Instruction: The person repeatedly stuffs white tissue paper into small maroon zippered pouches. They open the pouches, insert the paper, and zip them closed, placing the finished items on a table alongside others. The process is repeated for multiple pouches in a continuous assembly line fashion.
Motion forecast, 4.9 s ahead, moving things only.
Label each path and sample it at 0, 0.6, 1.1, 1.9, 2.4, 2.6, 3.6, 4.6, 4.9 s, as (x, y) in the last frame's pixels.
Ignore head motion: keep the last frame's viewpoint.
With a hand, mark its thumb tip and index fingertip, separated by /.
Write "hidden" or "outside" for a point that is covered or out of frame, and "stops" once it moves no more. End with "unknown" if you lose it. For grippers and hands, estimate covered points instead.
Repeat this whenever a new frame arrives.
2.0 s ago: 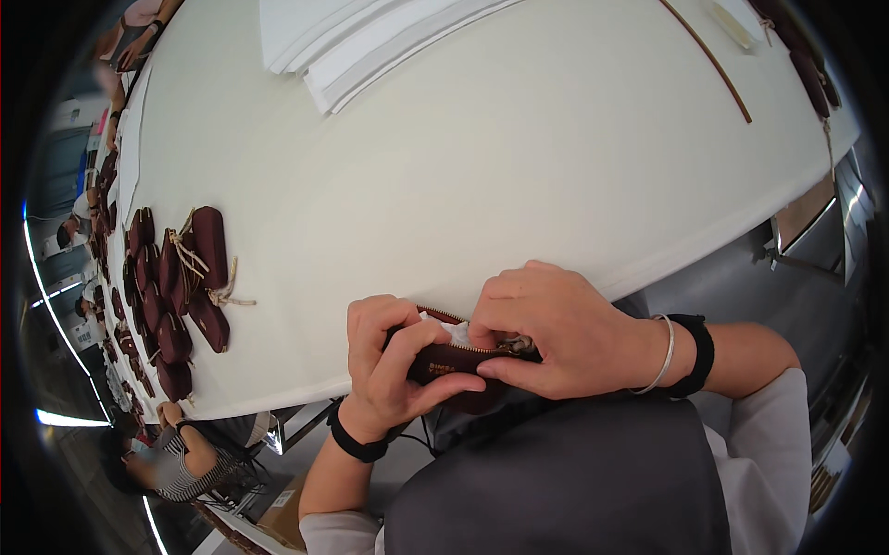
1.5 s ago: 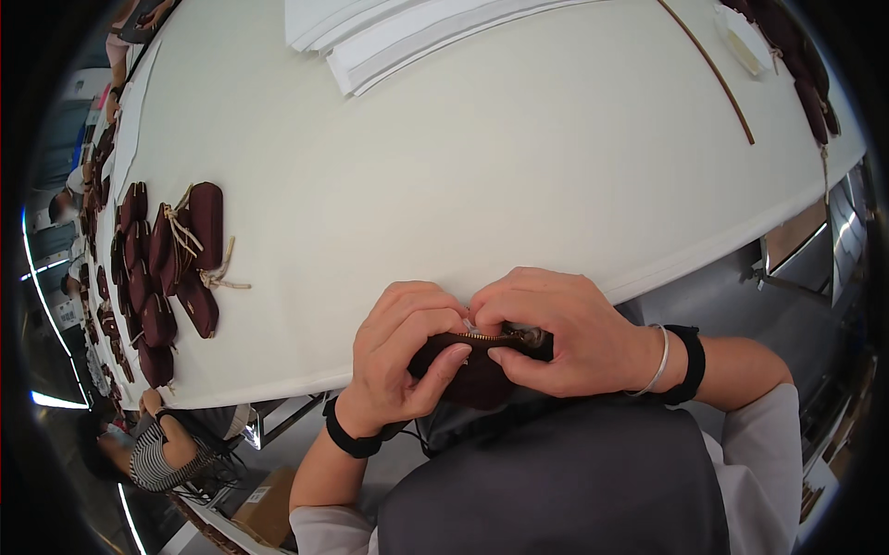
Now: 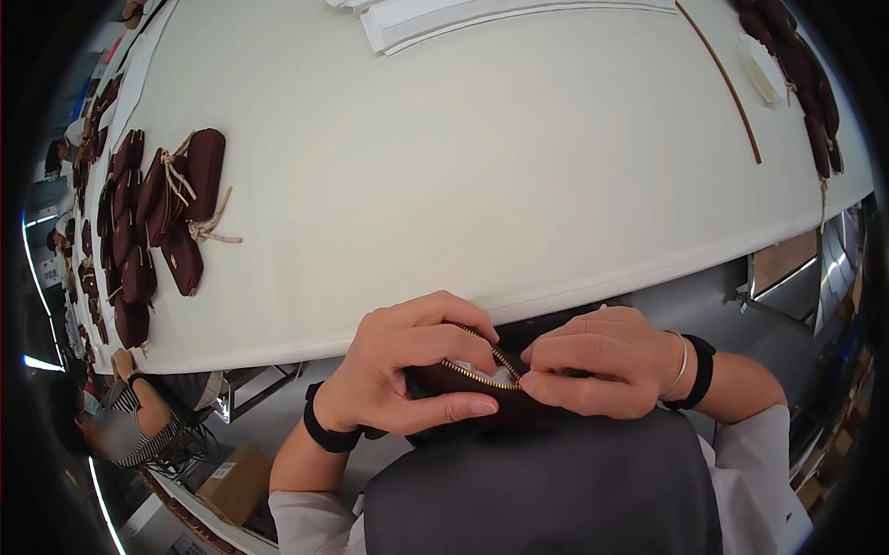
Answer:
maroon zippered pouch: (469, 380) (496, 417) (497, 416) (477, 416) (462, 412) (475, 419) (502, 432) (515, 394) (515, 355)
crumpled white tissue paper stuffing: (486, 372) (494, 395) (522, 406) (497, 402) (480, 399) hidden hidden hidden hidden
left hand: (490, 406)/(487, 372) (523, 446)/(516, 405) (523, 435)/(519, 405) (515, 438)/(491, 397) (511, 440)/(481, 394) (522, 433)/(499, 406) (540, 437)/(529, 410) (557, 420)/(549, 367) (556, 382)/(542, 322)
right hand: (544, 379)/(541, 378) (563, 404)/(558, 402) (566, 407)/(563, 407) (528, 396)/(518, 388) (541, 396)/(537, 393) (545, 397)/(542, 393) (573, 399)/(568, 385) (556, 371)/(536, 359) (541, 321)/(517, 303)

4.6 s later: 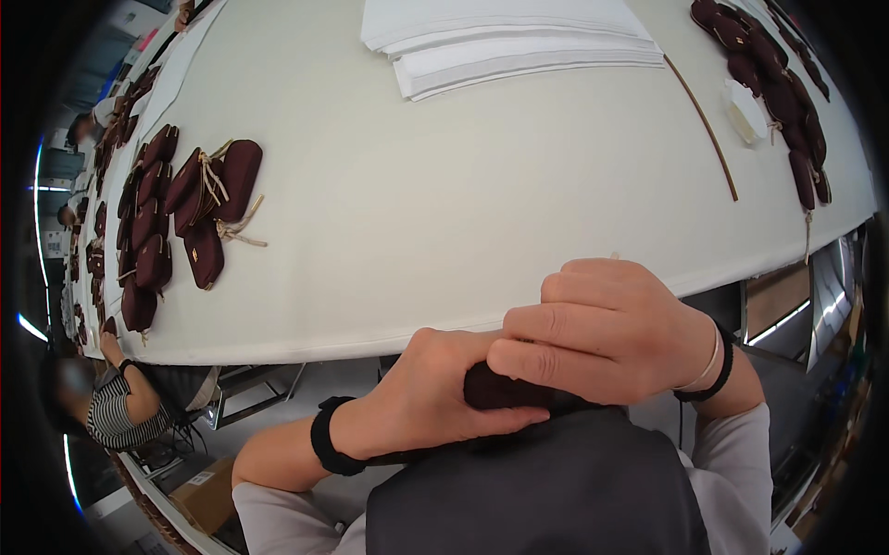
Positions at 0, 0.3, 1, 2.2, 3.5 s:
maroon zippered pouch: (500, 388) (501, 355) (447, 232) (444, 240) (427, 236)
white glove-covered block: (745, 112) (745, 112) (745, 112) (745, 112) (393, 187)
left hand: (538, 421)/(531, 372) (536, 385)/(526, 333) (446, 210)/(420, 168) (460, 309)/(397, 204) (445, 291)/(389, 204)
right hand: (535, 365)/(517, 350) (523, 324)/(503, 303) (549, 270)/(545, 213) (716, 106)/(723, 63) (433, 259)/(411, 111)

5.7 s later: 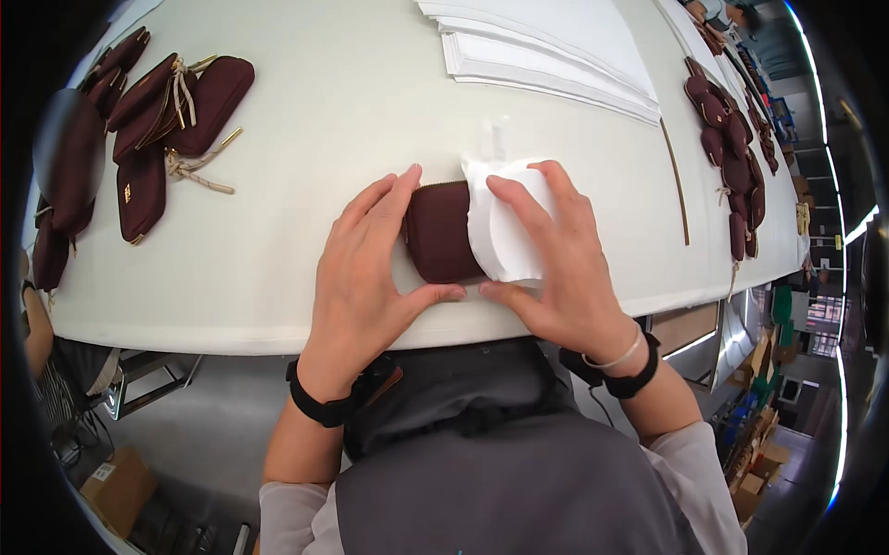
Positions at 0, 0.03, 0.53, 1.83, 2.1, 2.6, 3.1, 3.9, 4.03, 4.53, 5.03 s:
maroon zippered pouch: (447, 232) (447, 233) (394, 233) (447, 264) (459, 260) (456, 244) (452, 270) (479, 295) (507, 303) (768, 175) (768, 175)
white glove-covered block: (508, 222) (511, 220) (456, 238) (623, 159) stops
left hand: (456, 294)/(421, 168) (454, 293)/(421, 168) (442, 284)/(403, 157) (440, 288)/(410, 197) (469, 277)/(430, 181) (469, 280)/(403, 153) (477, 213)/(477, 152) (517, 256)/(525, 216) (480, 253)/(488, 220) (454, 237)/(459, 209) (463, 244)/(467, 212)
right hand: (488, 287)/(502, 182) (496, 279)/(516, 169) (462, 296)/(420, 215) (510, 302)/(527, 245) (523, 302)/(537, 259) (557, 314)/(560, 267) (560, 265)/(511, 241) (540, 321)/(533, 248) (536, 325)/(521, 254) (739, 207)/(732, 205) (674, 211)/(675, 193)

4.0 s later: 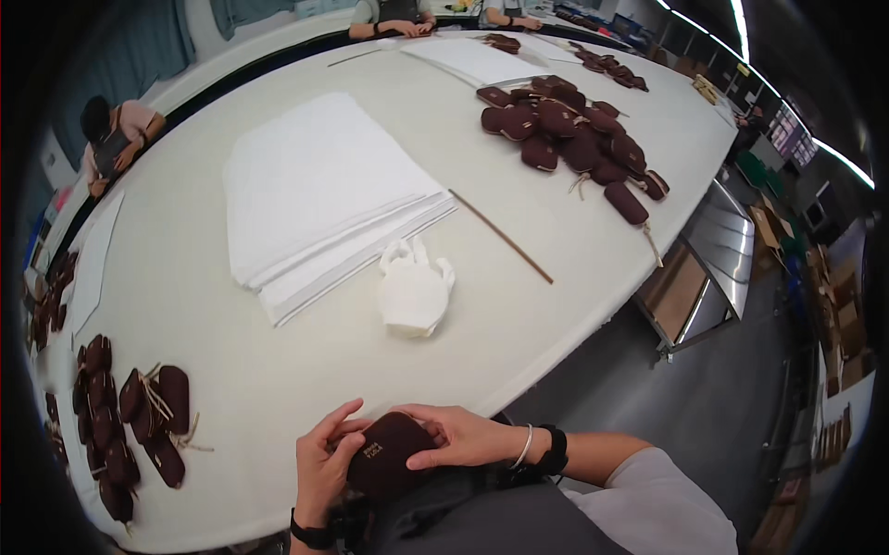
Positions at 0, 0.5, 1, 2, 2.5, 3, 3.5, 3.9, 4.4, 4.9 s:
maroon zippered pouch: (390, 454) (609, 133) (609, 133) hidden hidden hidden hidden hidden hidden hidden
maroon zippered pouch: (174, 397) (174, 397) (174, 397) (174, 397) (196, 389) (332, 416) (349, 452) stops
left hand: (356, 430)/(356, 403) (342, 425)/(341, 402) (346, 428)/(346, 402) (230, 414)/(210, 389) (206, 396)/(202, 383) (297, 431)/(275, 400) (348, 443)/(352, 428) (360, 473)/(374, 467) (372, 483)/(379, 473) (372, 478)/(379, 457)
right hand: (414, 461)/(390, 413) (598, 197)/(604, 192) (546, 257)/(538, 239) (442, 367)/(404, 341) (466, 344)/(442, 311) (371, 398)/(341, 368) (378, 437)/(367, 428) (377, 421)/(375, 414) (367, 418)/(365, 411) (363, 426)/(358, 417)

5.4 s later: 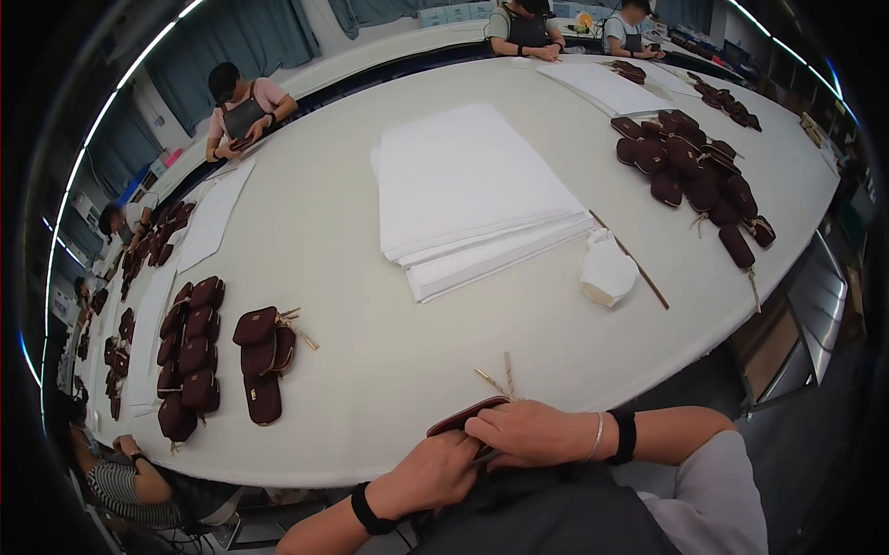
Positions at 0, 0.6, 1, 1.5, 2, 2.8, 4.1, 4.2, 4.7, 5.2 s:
maroon zippered pouch: (468, 427) (472, 417) (471, 418) (468, 422) (466, 420) (473, 416) (492, 423) (488, 427) (490, 443) (499, 487)
white tissue paper sheet: hidden hidden (451, 177) (451, 177) (451, 177) (444, 185) (453, 254) (457, 248) (477, 260) (430, 390)
left hand: (472, 467)/(476, 446) (479, 450)/(474, 419) (483, 432)/(471, 423) (481, 437)/(469, 424) (481, 437)/(467, 422) (485, 436)/(473, 420) (492, 457)/(470, 422) (489, 459)/(469, 429) (460, 470)/(462, 469) (477, 493)/(483, 484)
right hand: (489, 462)/(482, 436) (493, 433)/(478, 416) (486, 219)/(470, 220) (471, 207)/(465, 212) (475, 224)/(456, 214) (472, 193)/(467, 194) (563, 370)/(519, 334) (562, 349)/(524, 327) (507, 329)/(486, 313) (472, 461)/(461, 437)

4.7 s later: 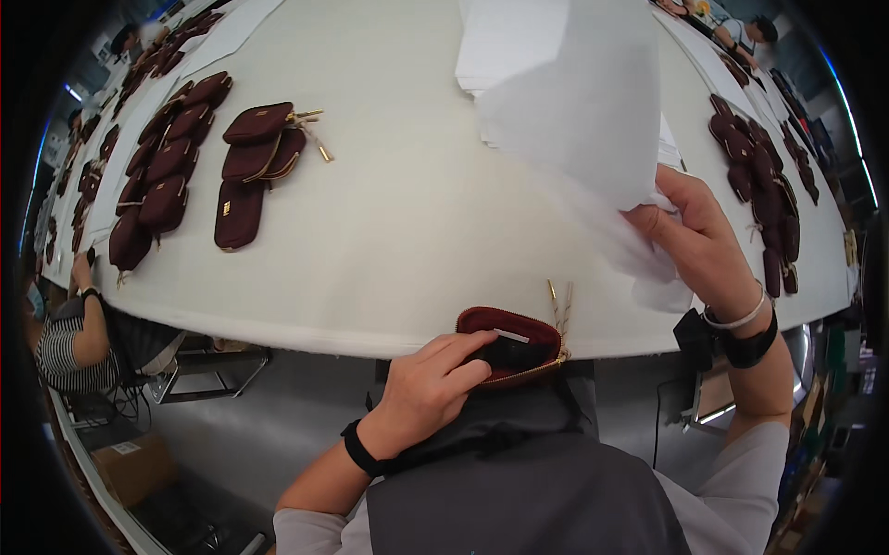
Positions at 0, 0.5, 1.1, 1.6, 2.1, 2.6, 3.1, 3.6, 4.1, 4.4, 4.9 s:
maroon zippered pouch: (510, 348) (502, 405) (512, 409) (516, 417) (521, 425) (526, 433) (533, 432) (531, 433) (511, 356) (514, 356) (494, 340)
white tissue paper sheet: (590, 125) (463, 259) (441, 276) (458, 286) (508, 290) (547, 289) (544, 293) (570, 294) (634, 253) (647, 256) (603, 255)
left hand: (463, 372)/(470, 372) (473, 406)/(483, 396) (491, 413)/(490, 396) (493, 438)/(515, 423) (500, 447)/(520, 442) (503, 431)/(501, 425) (515, 435)/(518, 415) (543, 422)/(542, 407) (525, 373)/(523, 310) (529, 370)/(525, 317) (508, 327)/(502, 289)
right hand: (614, 215)/(588, 186) (497, 368)/(482, 330) (507, 371)/(512, 350) (523, 388)/(520, 387) (508, 420)/(492, 406) (540, 426)/(528, 423) (556, 446)/(533, 427) (542, 484)/(553, 457) (514, 429)/(486, 367) (519, 440)/(487, 366) (504, 399)/(472, 350)

